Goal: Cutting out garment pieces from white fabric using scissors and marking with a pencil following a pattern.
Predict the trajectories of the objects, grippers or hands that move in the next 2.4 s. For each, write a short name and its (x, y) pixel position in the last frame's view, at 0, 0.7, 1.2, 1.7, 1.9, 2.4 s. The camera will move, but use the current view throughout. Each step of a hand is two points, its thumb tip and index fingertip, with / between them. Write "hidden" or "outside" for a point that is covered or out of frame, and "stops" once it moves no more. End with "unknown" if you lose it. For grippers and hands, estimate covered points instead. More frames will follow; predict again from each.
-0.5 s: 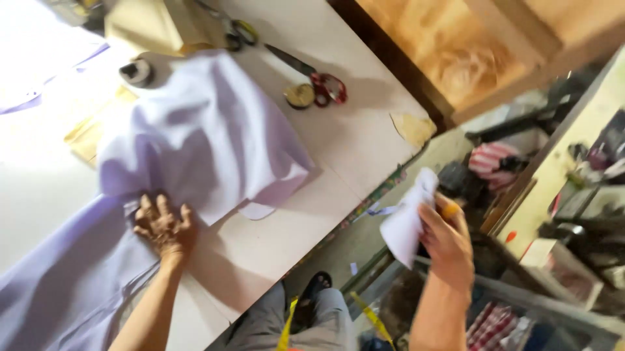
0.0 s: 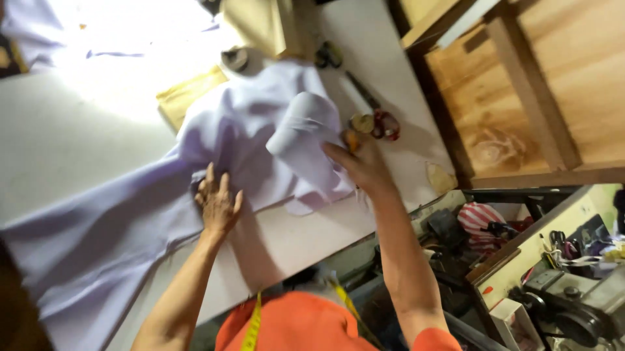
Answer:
small white fabric piece: (306, 137) (305, 167) (306, 166) (305, 166) stops
orange pencil: (353, 143) (333, 115) (386, 118) (387, 117) (385, 124) (407, 143)
red-handled scissors: (375, 107) (375, 107) (375, 107) (374, 104) (375, 105) (395, 119)
left hand: (239, 196)/(224, 177) (271, 201)/(267, 195) (282, 171)/(273, 163) (279, 166)/(278, 167) (280, 164)/(280, 165) (272, 161)/(277, 166)
right hand: (321, 152)/(326, 151) (320, 122)/(327, 111) (383, 121)/(388, 113) (387, 129)/(391, 121) (386, 133)/(389, 126) (397, 152)/(398, 152)

